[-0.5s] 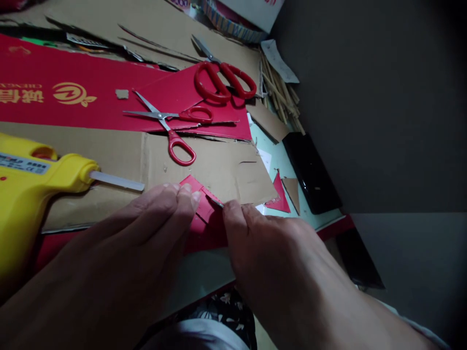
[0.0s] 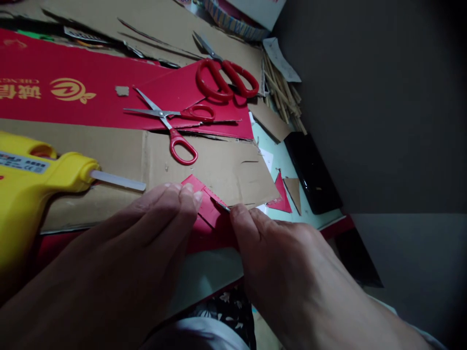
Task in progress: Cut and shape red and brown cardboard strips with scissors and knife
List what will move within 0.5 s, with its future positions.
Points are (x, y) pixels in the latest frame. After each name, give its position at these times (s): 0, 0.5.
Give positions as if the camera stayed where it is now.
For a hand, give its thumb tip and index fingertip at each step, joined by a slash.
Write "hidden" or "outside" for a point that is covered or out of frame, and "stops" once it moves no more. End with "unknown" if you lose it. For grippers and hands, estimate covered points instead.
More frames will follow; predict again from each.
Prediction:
right hand: (250, 232)/(232, 244) (259, 248)/(233, 246)

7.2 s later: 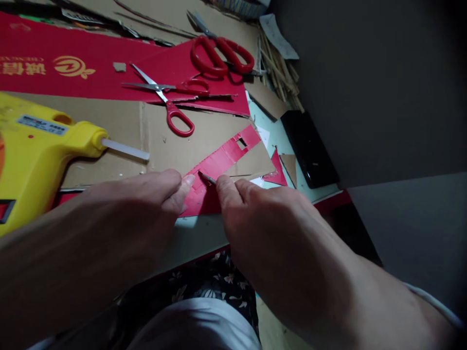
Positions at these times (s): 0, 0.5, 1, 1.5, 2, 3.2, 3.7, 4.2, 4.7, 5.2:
metal utility knife: (212, 181) (215, 185) (218, 188) (221, 192) (226, 194) hidden hidden hidden hidden hidden

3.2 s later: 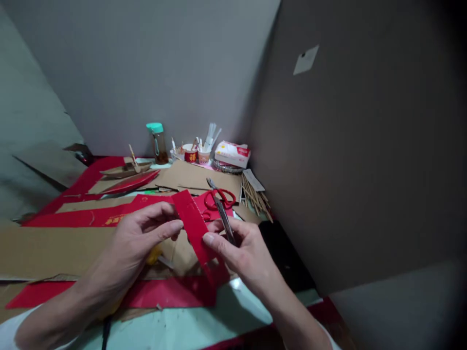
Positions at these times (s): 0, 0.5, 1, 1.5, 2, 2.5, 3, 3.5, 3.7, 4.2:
red cardboard strip with square cutout: (198, 236) (173, 206) (163, 196) (163, 203) (163, 202) (163, 192) (164, 196) (172, 180) (174, 179) (179, 181)
metal utility knife: (224, 216) (212, 186) (204, 176) (204, 179) (209, 163) (188, 183) (190, 185) (191, 191) (192, 192) (195, 192)
right hand: (203, 231)/(208, 239) (176, 181)/(190, 194) (171, 172)/(181, 183) (174, 175)/(188, 187) (196, 168)/(191, 184) (210, 187)/(189, 187) (214, 192)/(195, 193) (223, 212)/(200, 209) (220, 213)/(199, 213) (219, 212)/(203, 213)

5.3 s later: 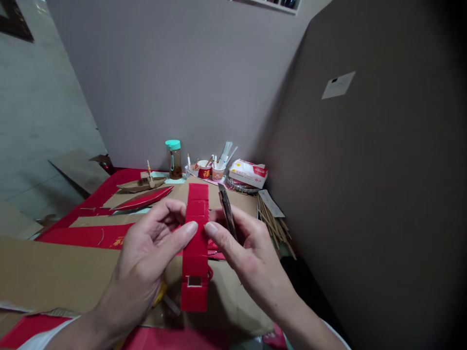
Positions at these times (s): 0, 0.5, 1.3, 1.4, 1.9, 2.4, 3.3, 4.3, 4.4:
red cardboard strip with square cutout: (196, 248) (214, 250) (221, 244) (222, 238) (217, 215) (217, 212) (217, 213) (212, 213) (212, 213)
metal utility knife: (229, 216) (230, 230) (241, 222) (249, 213) (215, 241) (213, 242) (219, 235) (217, 234) (217, 231)
left hand: (197, 217)/(194, 217) (202, 220)/(201, 211) (212, 233)/(199, 228) (210, 229)/(199, 224) (196, 223)/(186, 228) (193, 224)/(191, 229) (210, 207)/(194, 207) (196, 216)/(186, 216) (199, 216)/(188, 209)
right hand: (203, 219)/(202, 229) (212, 239)/(212, 253) (223, 233)/(226, 239) (237, 217)/(234, 226) (218, 259)/(207, 274) (218, 263)/(209, 274) (224, 257)/(214, 269) (218, 247)/(214, 272) (219, 245)/(216, 268)

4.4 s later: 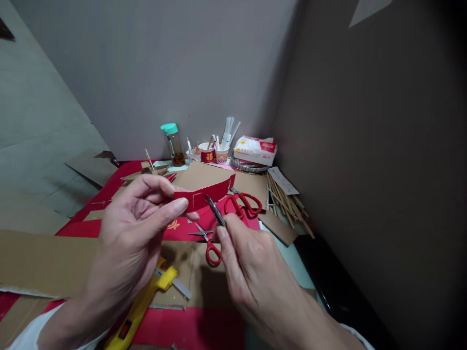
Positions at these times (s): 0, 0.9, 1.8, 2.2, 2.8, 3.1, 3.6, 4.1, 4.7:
red cardboard strip with square cutout: (207, 195) (206, 185) (212, 184) (211, 183) (208, 177) (219, 180) (227, 213) (217, 218) (207, 213)
metal utility knife: (218, 215) (211, 219) (213, 221) (214, 220) (217, 217) (243, 197) (229, 203) (234, 214) (214, 239)
left hand: (192, 200)/(177, 193) (196, 205)/(182, 196) (197, 206)/(181, 202) (194, 204)/(179, 202) (193, 198)/(180, 188) (202, 206)/(196, 194) (214, 221)/(212, 220) (211, 212)/(210, 218) (210, 213)/(201, 203)
right hand: (221, 231)/(219, 255) (220, 240)/(212, 245) (234, 249)/(220, 252) (236, 253)/(221, 253) (240, 242)/(226, 246) (244, 215)/(229, 217) (216, 222)/(215, 210) (225, 222)/(214, 218) (219, 226)/(199, 220)

